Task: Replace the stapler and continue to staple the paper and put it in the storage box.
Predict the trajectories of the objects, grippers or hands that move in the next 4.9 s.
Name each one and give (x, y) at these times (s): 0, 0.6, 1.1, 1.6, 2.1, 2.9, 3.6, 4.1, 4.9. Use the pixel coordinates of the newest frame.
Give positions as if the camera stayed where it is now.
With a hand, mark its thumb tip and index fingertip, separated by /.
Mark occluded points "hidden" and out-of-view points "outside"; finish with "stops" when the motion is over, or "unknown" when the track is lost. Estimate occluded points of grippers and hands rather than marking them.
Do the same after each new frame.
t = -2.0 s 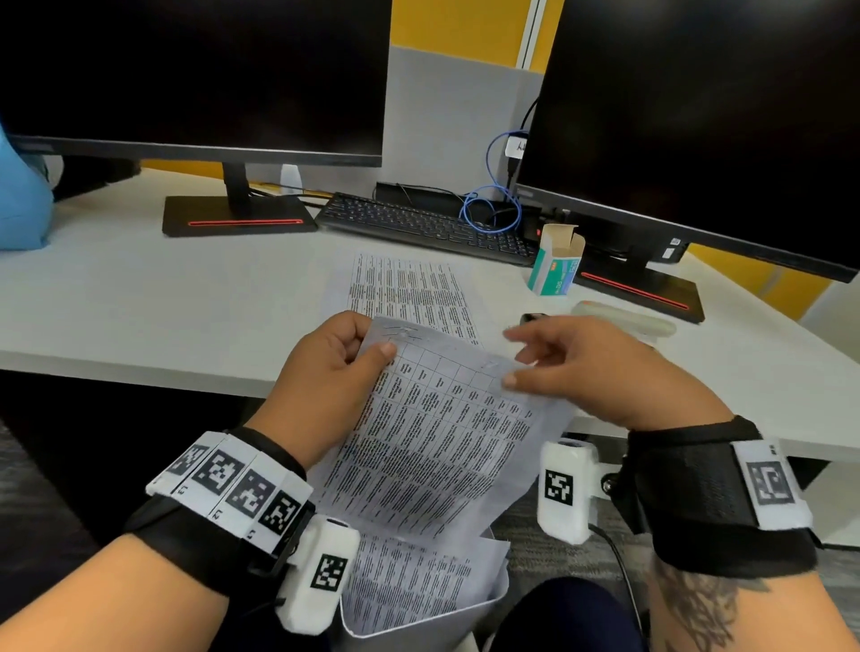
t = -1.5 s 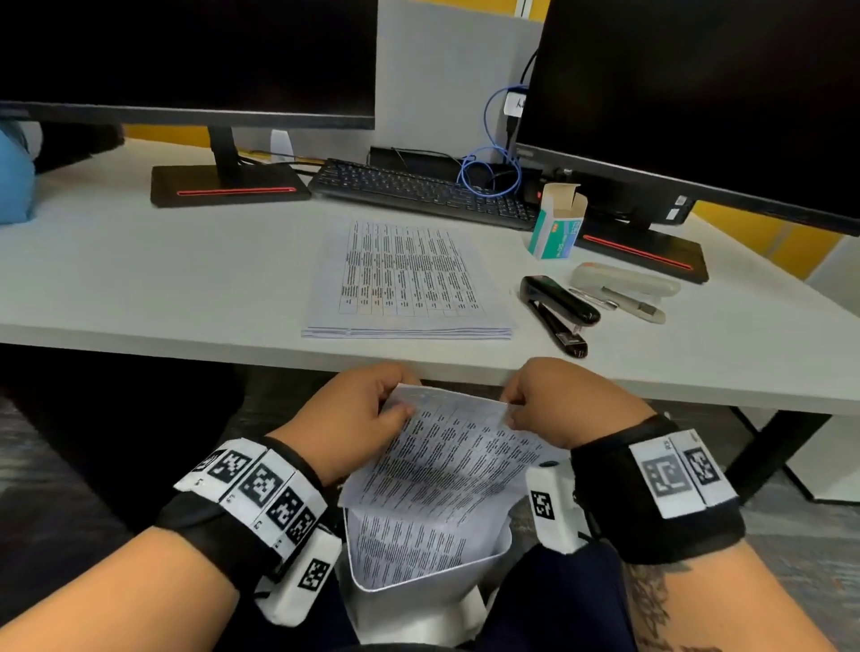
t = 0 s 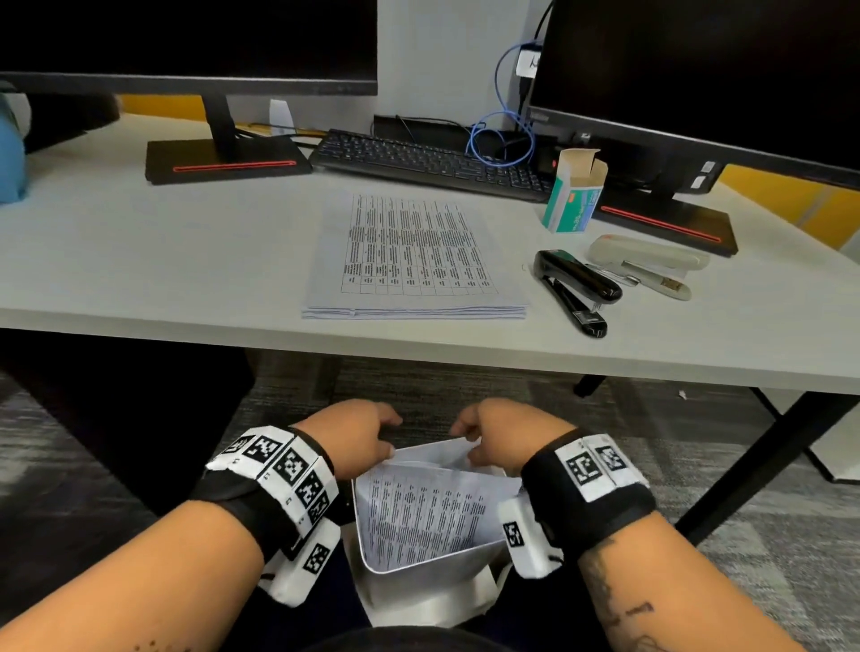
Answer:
printed paper set: (414, 251) (414, 251) (422, 236) (466, 244) (482, 278) (477, 261) (454, 346) (440, 354) (518, 338)
black stapler: (576, 288) (576, 288) (576, 288) (576, 288) (576, 288) (576, 288) (576, 288) (631, 219) (638, 167)
left hand: (395, 445)/(404, 415) (409, 306)/(414, 277) (412, 308)/(406, 275) (454, 329)/(451, 272) (488, 363)/(465, 360) (379, 230)/(373, 203) (387, 225)/(388, 224) (379, 223)/(375, 238) (509, 253)/(496, 270)
right hand: (468, 457)/(447, 433) (540, 298)/(518, 270) (512, 278)/(517, 257) (558, 292)/(530, 267) (541, 286)/(543, 276) (550, 305)/(539, 269) (591, 255)/(592, 249) (618, 219)/(639, 230) (621, 64)/(578, 156)

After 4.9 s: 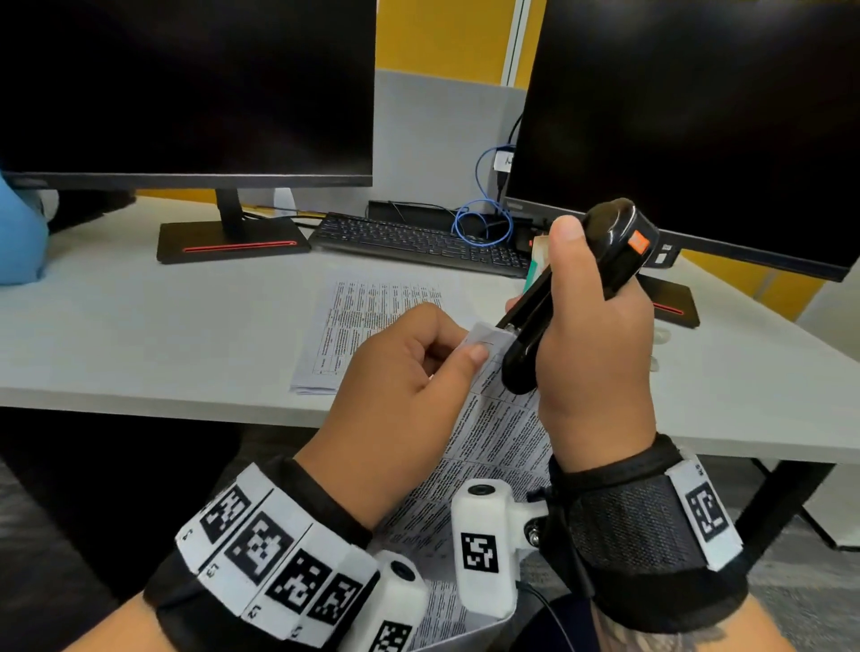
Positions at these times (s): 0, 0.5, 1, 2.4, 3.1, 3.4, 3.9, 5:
printed paper set: (484, 437) (507, 450) (468, 447) (492, 454) (470, 454) (463, 443) (479, 443) (529, 457)
black stapler: (578, 289) (586, 285) (626, 298) (600, 277) (647, 304) (668, 315) (624, 289) (610, 291)
left hand: (483, 347)/(473, 360) (547, 394)/(527, 371) (443, 371)/(453, 377) (536, 404)/(517, 341) (446, 370)/(450, 374) (440, 370)/(438, 374) (474, 343)/(476, 354) (564, 402)/(525, 382)
right hand: (558, 215)/(535, 271) (562, 222)/(536, 272) (624, 236)/(588, 266) (577, 217)/(544, 257) (654, 239)/(611, 260) (677, 245)/(613, 255) (627, 215)/(581, 260) (592, 227)/(555, 280)

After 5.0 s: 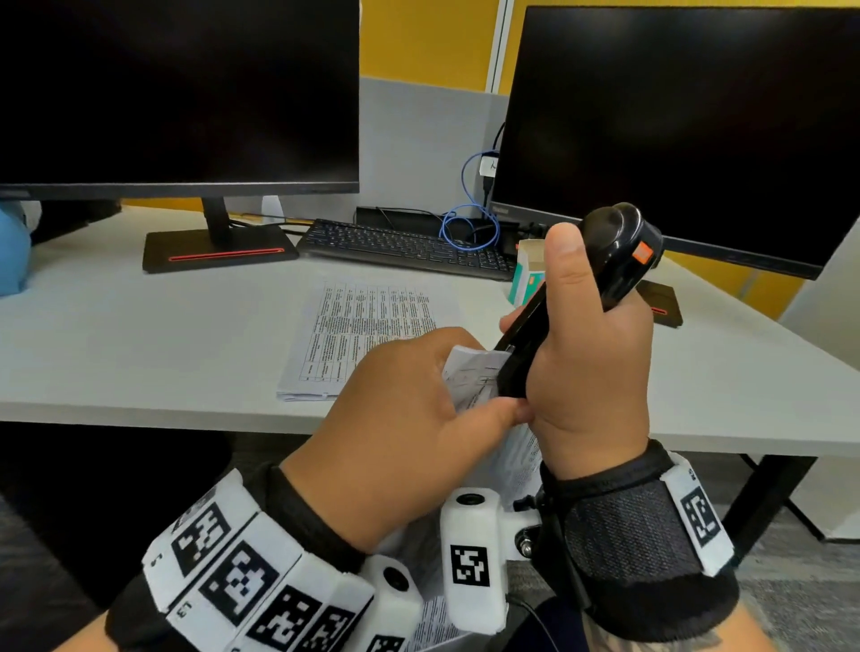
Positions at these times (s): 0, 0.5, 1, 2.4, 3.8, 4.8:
printed paper set: (508, 457) (469, 430) (468, 425) (459, 450) (496, 462) hidden
black stapler: (578, 293) (638, 317) (642, 324) (571, 304) (597, 302) hidden
left hand: (541, 402)/(504, 383) (467, 382)/(467, 367) (455, 363)/(462, 340) (473, 348)/(471, 355) (547, 416)/(531, 376) unknown
right hand: (562, 232)/(531, 284) (663, 256)/(598, 278) (650, 282)/(584, 276) (570, 227)/(530, 283) (606, 238)/(546, 289) unknown

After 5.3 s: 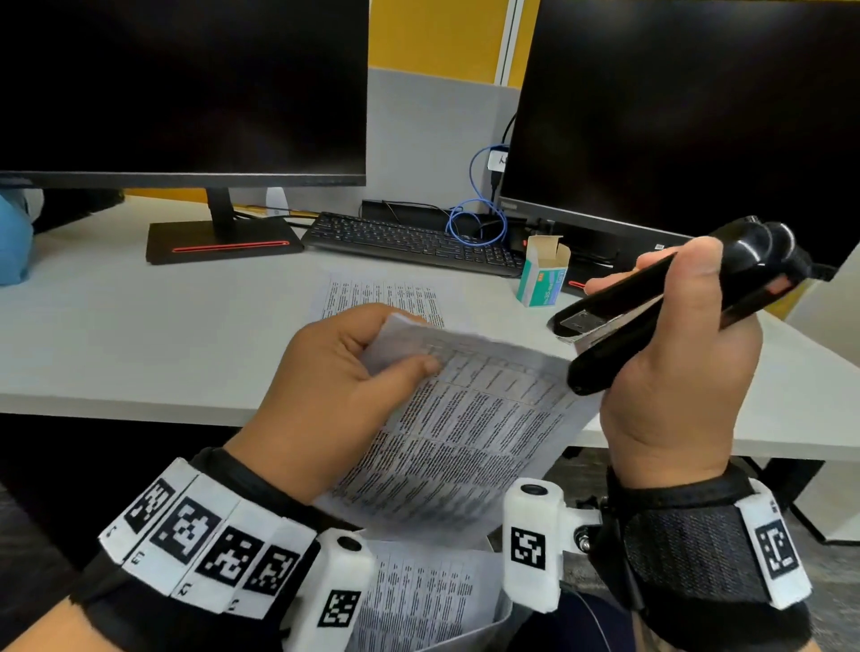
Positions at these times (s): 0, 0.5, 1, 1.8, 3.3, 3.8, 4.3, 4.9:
printed paper set: hidden (425, 448) (413, 446) (442, 542) (416, 616) stops
printed paper set: (383, 296) (383, 296) (383, 296) (383, 296) (383, 296) (390, 333) (390, 344) (410, 420)
black stapler: hidden (575, 385) (543, 378) stops

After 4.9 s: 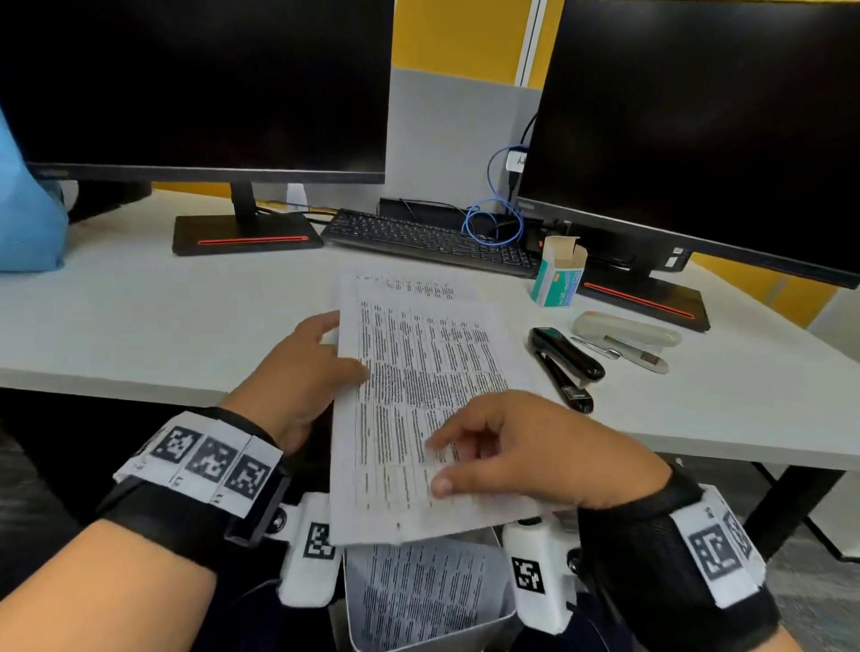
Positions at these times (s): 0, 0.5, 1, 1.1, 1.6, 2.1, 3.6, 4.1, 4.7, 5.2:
printed paper set: (427, 410) (435, 399) (441, 391) (441, 408) (432, 444) (472, 433) (512, 441) (528, 427) (558, 446) (573, 441)
black stapler: (564, 366) (564, 366) (558, 356) (557, 354) (553, 349) (614, 265) (664, 282) (668, 281) (673, 279) (671, 273)
left hand: (363, 379)/(359, 332) (368, 349)/(373, 338) (359, 330)/(375, 322) (369, 331)/(382, 317) (381, 329)/(398, 325) (458, 337)/(446, 365) (505, 373)/(511, 338) (480, 385)/(488, 390) (532, 377)/(521, 307) (550, 396)/(535, 315)
right hand: (429, 475)/(427, 440) (462, 443)/(455, 389) (544, 365)/(531, 360) (547, 363)/(532, 360) (553, 347)/(574, 366) (564, 229)/(560, 244) (670, 218)/(617, 249) unknown

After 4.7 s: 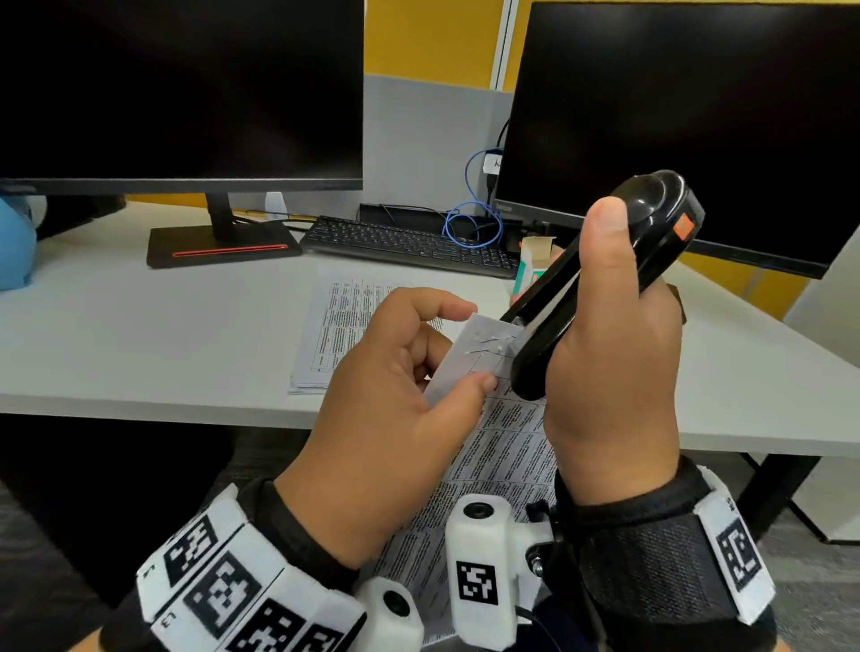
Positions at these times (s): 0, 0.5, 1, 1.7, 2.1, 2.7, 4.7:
printed paper set: (484, 450) (500, 447) (495, 397) (468, 429) (465, 436) (489, 447) (478, 444)
black stapler: (602, 280) (603, 276) (604, 286) (667, 300) (666, 302) (630, 279) (632, 279)
left hand: (498, 378)/(484, 310) (516, 397)/(498, 317) (535, 403)/(502, 399) (469, 381)/(450, 374) (463, 359)/(452, 363) (504, 363)/(480, 370) (485, 366)/(483, 337)
right hand: (599, 199)/(556, 272) (597, 202)/(565, 284) (586, 219)/(544, 298) (686, 232)/(606, 255) (624, 269)/(596, 263) (632, 205)/(572, 267) (628, 206)/(565, 250)

